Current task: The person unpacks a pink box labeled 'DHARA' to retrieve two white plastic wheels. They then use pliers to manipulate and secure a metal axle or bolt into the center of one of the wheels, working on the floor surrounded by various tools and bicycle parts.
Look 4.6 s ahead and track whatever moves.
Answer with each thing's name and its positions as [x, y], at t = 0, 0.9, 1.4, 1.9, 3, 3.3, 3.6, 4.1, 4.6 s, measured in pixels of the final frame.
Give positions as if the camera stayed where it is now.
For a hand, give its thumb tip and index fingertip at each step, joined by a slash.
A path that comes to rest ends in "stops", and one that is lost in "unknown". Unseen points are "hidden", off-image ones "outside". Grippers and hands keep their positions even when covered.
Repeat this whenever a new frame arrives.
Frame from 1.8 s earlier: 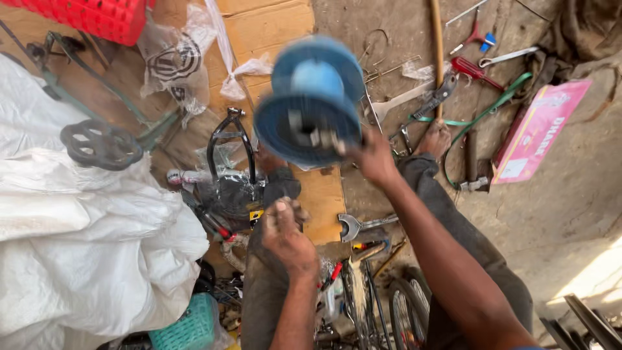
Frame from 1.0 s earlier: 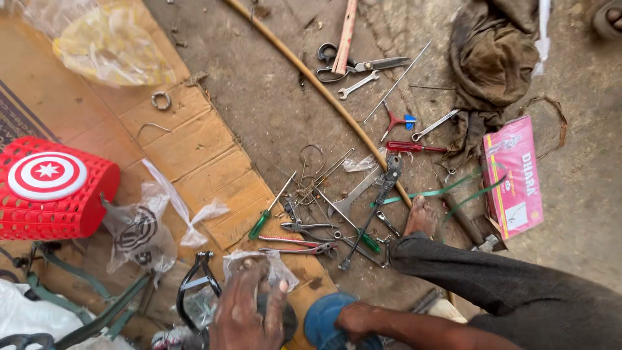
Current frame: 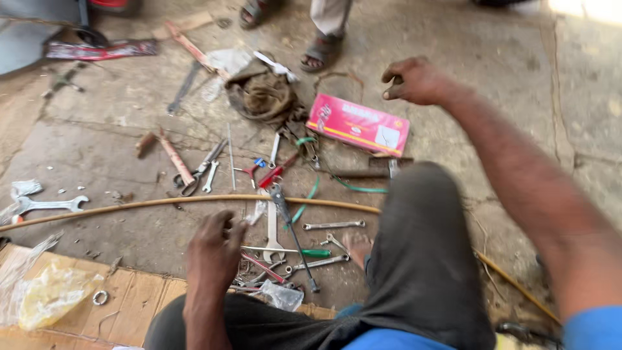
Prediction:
pink DHARA box: [359, 124] [363, 130] [344, 137] [240, 120] [133, 305] [150, 260] [178, 200] [280, 201] [269, 214]
large metal scissors: [201, 168] [201, 168] [201, 168] [201, 168] [208, 176] [235, 159] [260, 88] [330, 160] [327, 178]
left hand: [242, 224]/[231, 216] [230, 229]/[216, 221] [260, 206]/[248, 195] [261, 213]/[247, 184] [110, 312]/[110, 310] [127, 278]/[123, 273] [174, 242]/[168, 224] [233, 236]/[233, 214] [270, 192]/[250, 191]
right hand: [387, 99]/[388, 82] [391, 140]/[405, 127] [370, 149]/[368, 148] [326, 163]/[305, 141] [198, 180]/[206, 168] [236, 168]/[230, 154] [267, 98]/[262, 76] [333, 179]/[337, 162] [337, 193]/[340, 181]

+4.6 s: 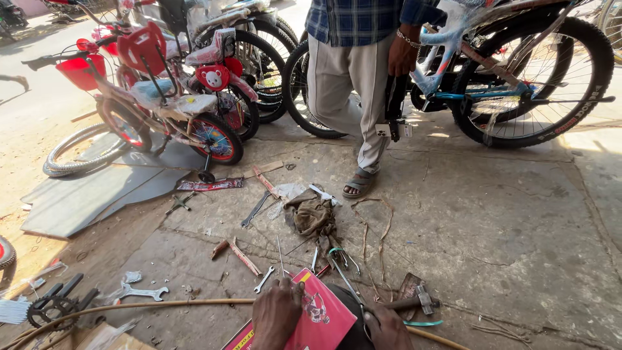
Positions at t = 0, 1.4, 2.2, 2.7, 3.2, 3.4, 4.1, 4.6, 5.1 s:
pink DHARA box: [301, 319] [309, 307] [324, 323] [303, 318] [292, 343] outside outside outside outside
large metal scissors: [357, 298] [358, 263] [414, 266] [373, 262] [402, 299] outside outside outside outside
left hand: [300, 287]/[287, 289] [300, 316]/[293, 307] [355, 346]/[347, 324] [351, 332]/[337, 290] [346, 289]/[322, 269] [345, 282]/[330, 272] [344, 288]/[333, 282] [345, 286]/[336, 280] [330, 285]/[325, 276]
right hand: [366, 314]/[370, 303] [349, 295]/[344, 277] [401, 303]/[397, 275] [374, 285]/[363, 266] [428, 341]/[395, 310] outside outside outside outside/[413, 337]

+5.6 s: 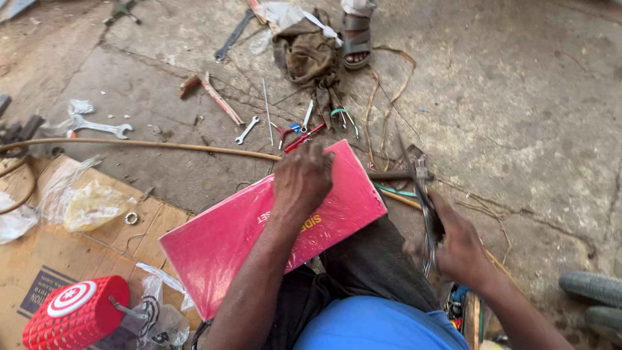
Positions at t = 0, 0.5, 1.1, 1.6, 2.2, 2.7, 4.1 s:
large metal scissors: [424, 202] [420, 258] [373, 174] [369, 70] [407, 210] hidden hidden
left hand: [331, 155]/[319, 154] [331, 152]/[318, 160] [305, 155]/[308, 145] [326, 158]/[322, 147] [345, 152]/[329, 145] [333, 142]/[319, 147] [336, 150]/[307, 162]
right hand: [406, 249]/[430, 189] [408, 318]/[437, 260] [367, 224]/[386, 169] [374, 110]/[383, 80] [389, 162]/[388, 156] [342, 136]/[350, 138] [366, 163]/[360, 174]

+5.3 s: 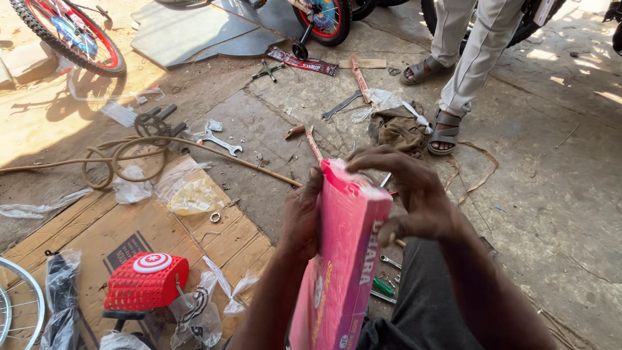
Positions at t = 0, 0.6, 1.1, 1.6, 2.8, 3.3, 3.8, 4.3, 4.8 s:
pink DHARA box: [340, 261] [358, 260] [364, 264] [358, 261] [353, 263] [373, 215] [360, 208] [359, 212] [353, 216]
strip of clear plastic wrap: hidden hidden hidden hidden [349, 342] [377, 289] stops
left hand: [311, 171]/[339, 180] [357, 167]/[385, 173] [368, 175]/[384, 186] [345, 170]/[374, 181] [355, 198]/[356, 179] [359, 186]/[356, 185] [351, 194]/[345, 184] [349, 189]/[343, 189] [344, 193]/[338, 195]
right hand: [385, 239]/[365, 160] [363, 187]/[355, 163] [357, 184]/[369, 170] [380, 175]/[376, 167] [353, 335]/[335, 319] [404, 170]/[410, 153] [373, 205]/[378, 184] [378, 193]/[377, 197] [371, 200]/[375, 193]

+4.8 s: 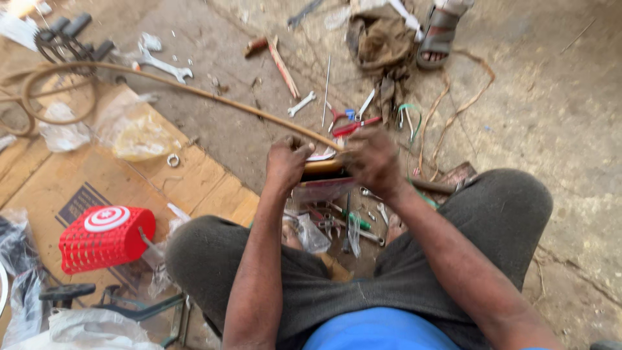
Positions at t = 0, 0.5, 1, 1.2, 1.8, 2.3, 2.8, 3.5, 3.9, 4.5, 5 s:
pink DHARA box: [323, 177] [323, 184] [341, 171] [339, 177] [329, 181] [322, 109] [310, 107] [293, 109] [277, 108] [267, 108] [234, 109]
white training wheel with black bracket: hidden hidden hidden hidden hidden hidden hidden [350, 165] [366, 164] [366, 150] [366, 150]
left hand: [311, 147]/[304, 149] [311, 152]/[304, 161] [339, 159]/[334, 153] [326, 150]/[325, 145] [315, 141]/[317, 139] [231, 130]/[229, 145] [295, 126]/[288, 118] [283, 118]/[276, 118] [261, 118]/[256, 115] [252, 119]/[242, 119] [184, 139]/[194, 128]
right hand: [341, 160]/[346, 150] [335, 171]/[345, 154] [347, 157]/[353, 141] [345, 154]/[351, 148] [342, 180]/[344, 165] [401, 105]/[397, 98] [390, 145]/[364, 142] [367, 150]/[361, 158] [389, 163]/[392, 161] [349, 163]/[351, 152] [340, 132]/[328, 124]

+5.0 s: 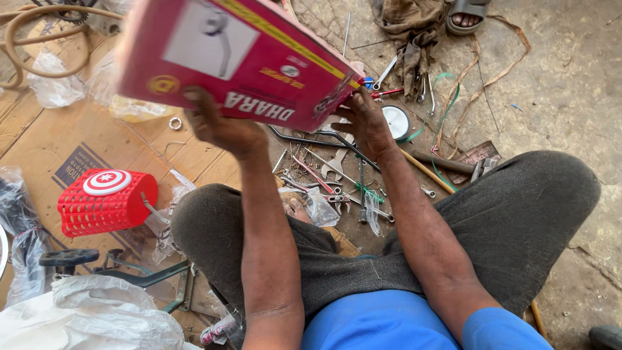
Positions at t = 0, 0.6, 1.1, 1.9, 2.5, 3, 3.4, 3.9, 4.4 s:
pink DHARA box: [243, 63] [315, 76] [361, 78] [454, 78] [436, 94] [471, 96] [465, 99] [489, 109] [457, 115]
left hand: [186, 95]/[197, 84] [282, 92]/[280, 87] [337, 120]/[320, 96] [253, 45]/[276, 52] [282, 42]/[299, 56] [304, 45]/[314, 61] [311, 44]/[317, 59] [395, 105]/[394, 87] [441, 145]/[423, 112]
right hand: [358, 97]/[345, 87] [380, 106]/[372, 109] [391, 81]/[376, 64] [459, 95]/[475, 89] [443, 103]/[464, 96] [471, 97]/[493, 96] [472, 102]/[495, 100] [555, 102]/[528, 84] [471, 104]/[447, 97]

